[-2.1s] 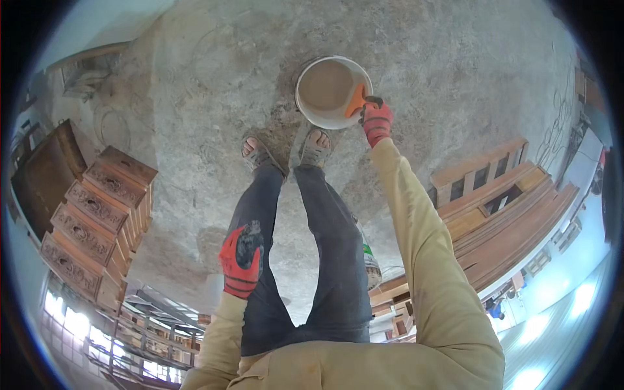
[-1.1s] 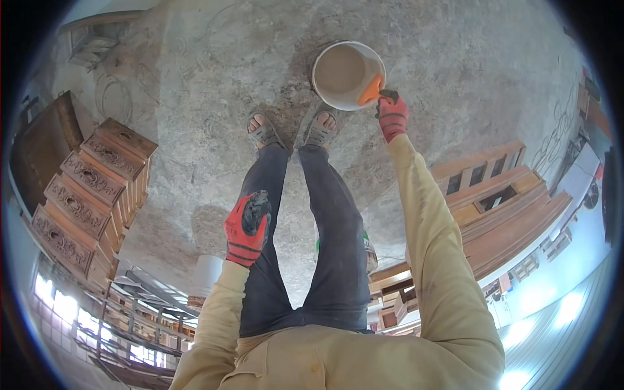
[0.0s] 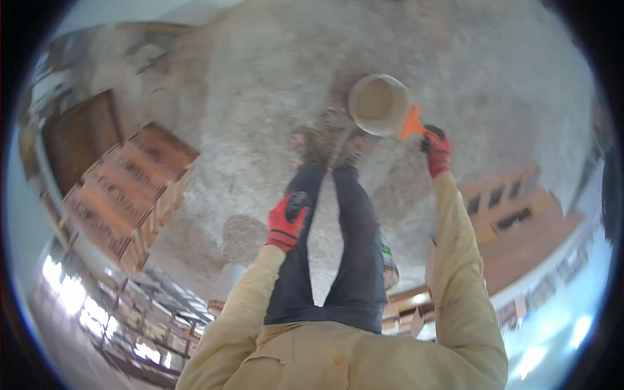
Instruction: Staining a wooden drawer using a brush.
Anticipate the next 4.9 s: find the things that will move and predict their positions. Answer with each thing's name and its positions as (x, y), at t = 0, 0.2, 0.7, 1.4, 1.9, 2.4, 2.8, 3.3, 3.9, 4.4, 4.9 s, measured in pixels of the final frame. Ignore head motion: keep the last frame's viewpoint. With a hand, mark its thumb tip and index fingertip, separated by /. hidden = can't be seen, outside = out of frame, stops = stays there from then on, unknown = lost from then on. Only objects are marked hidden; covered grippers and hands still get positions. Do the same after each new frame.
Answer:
wide orange paintbrush: (414, 124) (418, 124) (437, 121) (386, 83) (227, 145) (112, 144) (146, 143) (89, 183) (118, 255) (63, 194) (86, 228)
wooden drawer with carved front: (99, 224) (99, 224) (99, 224) (99, 224) (107, 227) (106, 226) (110, 224) stops
left hand: (304, 210)/(301, 196) (313, 208)/(307, 193) (281, 216)/(278, 210) (117, 233)/(118, 237) (114, 207)/(119, 208) (114, 204)/(120, 208) (124, 205)/(125, 211) (145, 244)/(133, 238) (151, 240)/(141, 235) stops
right hand: (430, 135)/(429, 127) (433, 131)/(432, 124) (469, 137)/(458, 125) (464, 103)/(423, 85) (259, 147)/(239, 131) (96, 119)/(101, 129) (136, 114)/(136, 122) (69, 170)/(77, 165) (113, 247)/(112, 251) (59, 188)/(58, 190) (90, 226)/(83, 228)

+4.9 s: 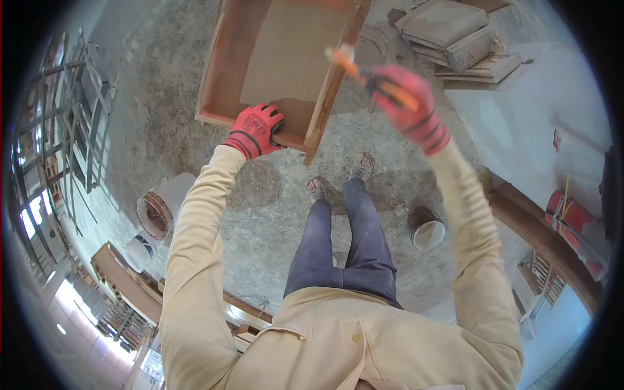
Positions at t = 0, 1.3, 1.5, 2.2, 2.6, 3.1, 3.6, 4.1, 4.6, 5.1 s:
wide orange paintbrush: (359, 74) (386, 15) (388, 25) (411, 29) (419, 90) (520, 76) (534, 55) (596, 166) (533, 268) (521, 259)
wooden drawer with carved front: (278, 66) (255, 88) (252, 89) (270, 69) (294, 53) (341, 29) (336, 35) (293, 157) (268, 89) (295, 229)
left hand: (278, 142)/(278, 124) (264, 164)/(270, 149) (262, 168)/(267, 151) (259, 155)/(268, 139) (265, 159)/(275, 139) (328, 83)/(296, 66) (337, 58)/(292, 35) (318, 126)/(268, 72) (271, 27)/(236, 41) (134, 205)/(159, 206)
right hand: (376, 94)/(368, 75) (402, 8)/(391, 6) (400, 17)/(391, 18) (433, 26)/(423, 25) (442, 87)/(430, 84) (546, 113)/(542, 83) (552, 125)/(563, 82) unknown

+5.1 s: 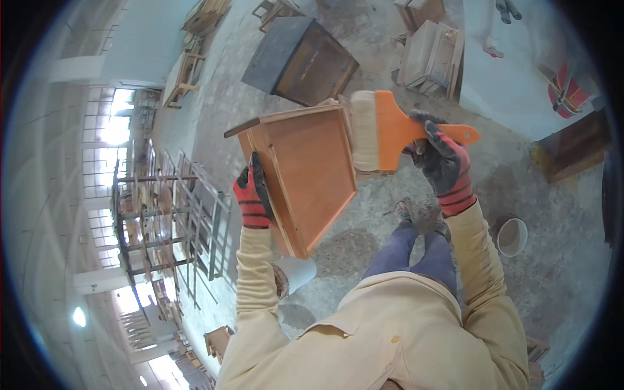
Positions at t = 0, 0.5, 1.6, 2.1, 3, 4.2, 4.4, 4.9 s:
wide orange paintbrush: (400, 131) (347, 132) (389, 151) (412, 208) (533, 272) (517, 238) stops
wooden drawer with carved front: (300, 174) (298, 215) (295, 210) (325, 199) (461, 198) (505, 170) (496, 172) (481, 177)
left hand: (256, 162)/(263, 174) (242, 231)/(237, 210) (245, 242)/(247, 234) (303, 208)/(296, 218) (467, 200)/(453, 184) (502, 179)/(497, 174) (487, 193)/(486, 188) (459, 218)/(467, 208)
right hand: (433, 127)/(419, 116) (391, 123)/(372, 113) (410, 153)/(404, 143) (463, 227)/(454, 206) (539, 282)/(539, 277) (524, 241)/(523, 239) (520, 239)/(519, 240) (516, 240)/(515, 242)

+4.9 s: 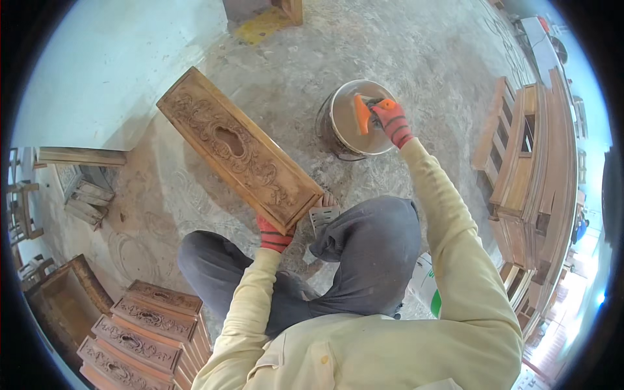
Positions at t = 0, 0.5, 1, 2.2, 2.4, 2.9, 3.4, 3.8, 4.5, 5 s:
wide orange paintbrush: (364, 113) (361, 127) (354, 123) (393, 107) (404, 107) (409, 101) (425, 106) (304, 62) (183, 76) (181, 103)
wooden drawer with carved front: (239, 151) (236, 153) (241, 148) (249, 140) (250, 140) (247, 138) (252, 137) (260, 135) stops
left hand: (296, 216)/(282, 196) (293, 213)/(281, 194) (282, 202)/(286, 190) (299, 208)/(285, 189) (297, 200)/(285, 187) (298, 199)/(286, 186) (297, 195)/(289, 189) (303, 196)/(296, 194) stops
right hand: (373, 109)/(377, 112) (365, 118)/(367, 118) (351, 128)/(356, 129) (394, 98)/(400, 100) (406, 92)/(413, 96) (416, 90)/(420, 92) (445, 100)/(440, 100) (340, 45)/(319, 39) (183, 68)/(180, 59) (182, 91)/(176, 89)

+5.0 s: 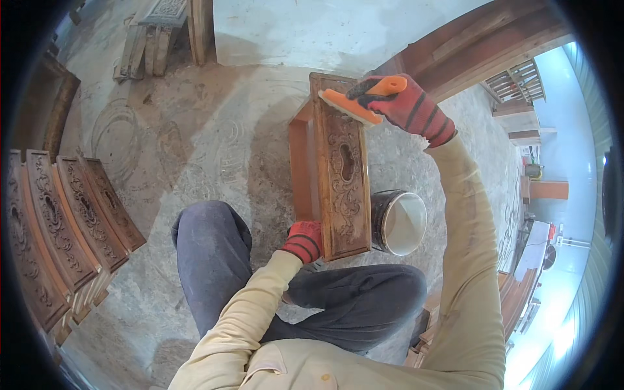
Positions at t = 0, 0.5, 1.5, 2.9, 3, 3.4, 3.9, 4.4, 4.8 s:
wide orange paintbrush: (356, 103) (366, 127) (367, 159) (382, 243) (387, 243) (373, 238) (388, 234) (388, 166) (404, 223)
wooden drawer with carved front: (334, 168) (335, 167) (331, 167) (334, 170) (334, 167) (334, 163) (335, 164) (333, 155) (326, 155)
left hand: (323, 238)/(317, 236) (323, 239)/(316, 237) (325, 235)/(317, 231) (324, 226)/(316, 223) (322, 227)/(314, 224) (323, 227)/(314, 225) (322, 226)/(314, 223) (319, 225)/(312, 223) (311, 225)/(304, 220)
right hand: (369, 100)/(363, 91) (385, 125)/(375, 115) (384, 166)/(378, 152) (410, 248)/(397, 237) (412, 248)/(400, 235) (398, 236)/(385, 226) (412, 243)/(400, 236) (409, 186)/(398, 177) (419, 235)/(414, 221)

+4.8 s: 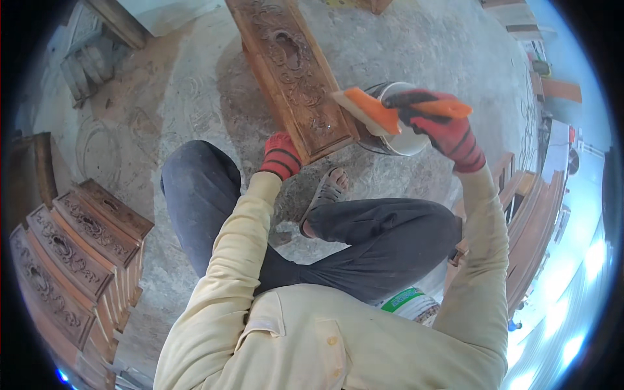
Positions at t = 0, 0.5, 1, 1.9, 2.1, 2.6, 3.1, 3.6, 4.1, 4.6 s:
wide orange paintbrush: (385, 110) (362, 165) (378, 149) (417, 175) (380, 180) (371, 185) (434, 128) (439, 130) (419, 124) (431, 129)
wooden drawer with carved front: (293, 70) (284, 70) (272, 68) (271, 68) (271, 70) (281, 69) (287, 69) (286, 70) (277, 69) (279, 67)
left hand: (300, 147)/(292, 145) (299, 154)/(294, 135) (286, 143)/(292, 125) (237, 79)/(261, 84) (229, 78)/(259, 83) (229, 80)/(267, 85) (234, 85)/(270, 92) (227, 86)/(266, 84) (224, 89)/(263, 88) (228, 85)/(266, 88)
right hand: (410, 123)/(398, 106) (377, 193)/(371, 168) (385, 177)/(388, 152) (418, 197)/(419, 182) (389, 201)/(389, 185) (374, 213)/(380, 190) (447, 126)/(441, 122) (448, 128)/(446, 125) (432, 125)/(428, 127) (443, 127)/(440, 130)

